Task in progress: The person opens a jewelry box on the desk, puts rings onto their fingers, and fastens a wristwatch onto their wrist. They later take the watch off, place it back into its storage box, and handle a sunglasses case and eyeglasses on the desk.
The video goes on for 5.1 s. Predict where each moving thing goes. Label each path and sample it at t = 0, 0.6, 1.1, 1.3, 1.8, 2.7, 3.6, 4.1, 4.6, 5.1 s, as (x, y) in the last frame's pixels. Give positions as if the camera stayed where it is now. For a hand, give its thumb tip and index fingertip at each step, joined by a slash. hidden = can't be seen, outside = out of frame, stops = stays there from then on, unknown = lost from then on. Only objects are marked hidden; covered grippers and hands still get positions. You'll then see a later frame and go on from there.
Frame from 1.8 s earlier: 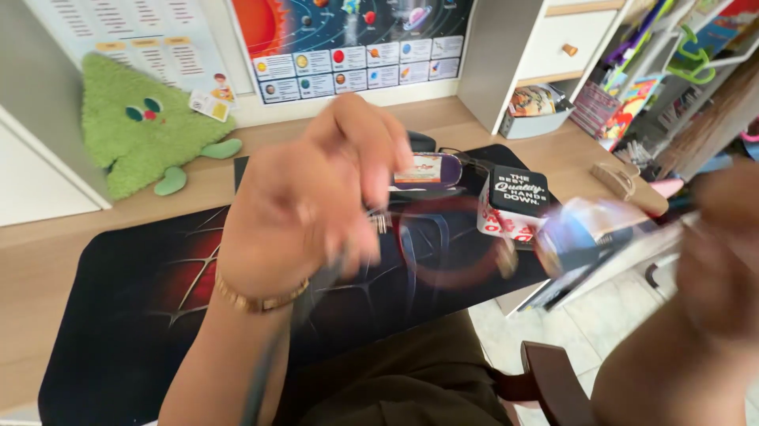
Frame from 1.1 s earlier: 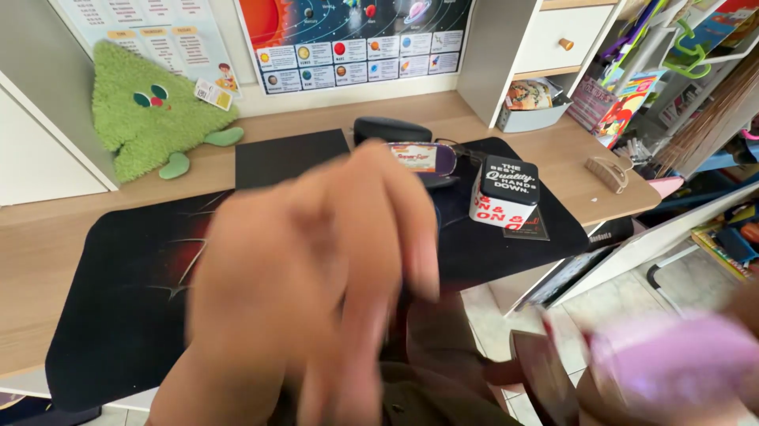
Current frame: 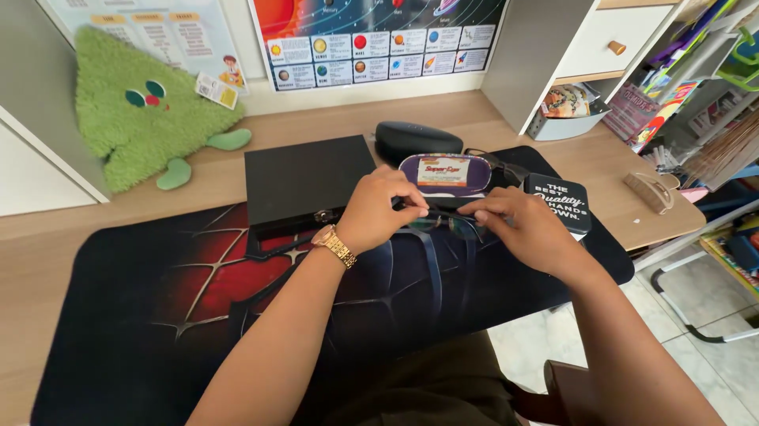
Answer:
dark-framed eyeglasses: (444, 221) (446, 173) (448, 204) (445, 207) (438, 212) hidden hidden hidden hidden hidden
colorful patterned glasses case: (445, 181) (446, 185) (452, 189) (452, 191) (440, 192) (459, 205) stops
black tin lid with white lettering: (560, 202) (560, 202) (560, 202) (560, 202) (560, 202) (560, 202) (570, 202) (636, 193) (633, 187) (580, 204)
gold wristwatch: (332, 243) (346, 241) (366, 240) (364, 240) (364, 243) (371, 249) (464, 235) (455, 231) (459, 238) (457, 240)
left hand: (424, 211)/(422, 206) (423, 184)/(414, 151) (443, 223)/(428, 156) (443, 226)/(429, 156) (439, 231)/(436, 165) (438, 226)/(443, 190) (550, 248)/(558, 161) (542, 241)/(537, 192) (551, 248)/(538, 194) (549, 252)/(536, 183)
right hand: (475, 219)/(466, 212) (474, 174)/(473, 176) (469, 193)/(467, 193) (463, 199)/(464, 193) (435, 178)/(454, 151) (461, 221)/(469, 177) (561, 240)/(569, 168) (618, 229)/(646, 170) (619, 228)/(637, 163) (574, 242)/(570, 171)

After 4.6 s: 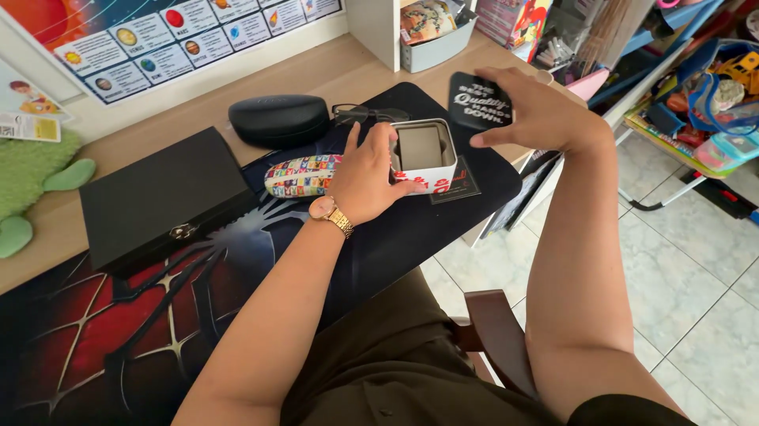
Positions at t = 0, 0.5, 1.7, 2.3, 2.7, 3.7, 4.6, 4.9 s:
black tin lid with white lettering: (480, 102) (426, 138) (476, 141) stops
gold wristwatch: (328, 212) (328, 214) (287, 154) (270, 142) (265, 139) (291, 148) (336, 117) (351, 106)
left hand: (423, 190)/(392, 139) (422, 195)/(385, 129) (265, 50)/(282, 48) (269, 39)/(277, 30) (294, 26)/(292, 26) (381, 113)/(381, 97) (381, 133)/(389, 115) (380, 129)/(391, 112)
right hand: (482, 148)/(484, 73) (437, 178)/(415, 104) (274, 182)/(278, 154) (270, 157)/(272, 141) (292, 128)/(298, 104) (283, 168)/(295, 129) (330, 137)/(341, 102) (342, 126)/(358, 95)

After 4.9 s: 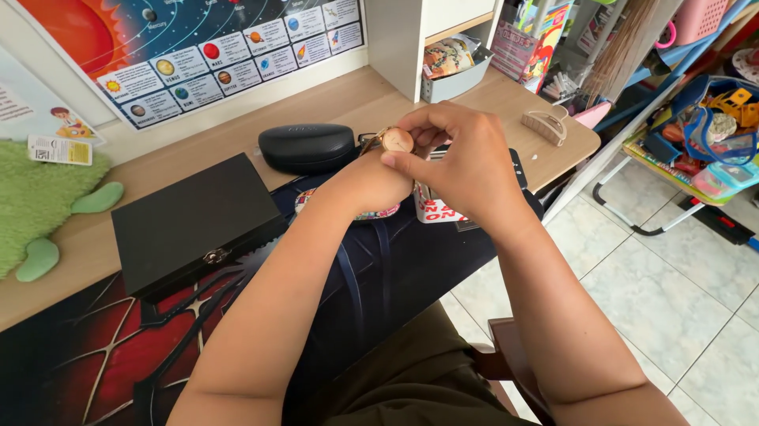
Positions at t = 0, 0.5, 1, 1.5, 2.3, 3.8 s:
gold wristwatch: (396, 141) (493, 82) (514, 92) (503, 96) (476, 114) (455, 141)
gray watch cushion: (449, 175) (449, 175) (449, 175) (458, 161) (454, 141) (442, 154)
left hand: (413, 161)/(421, 144) (438, 148)/(464, 128) (435, 172)/(423, 176) (441, 165)/(433, 163) (437, 149)/(436, 147) (433, 154)/(429, 156)
right hand: (387, 159)/(402, 131) (476, 93)/(494, 74) (502, 91)/(514, 69) (511, 101)/(501, 76) (481, 129)/(498, 66) (453, 159)/(457, 118)

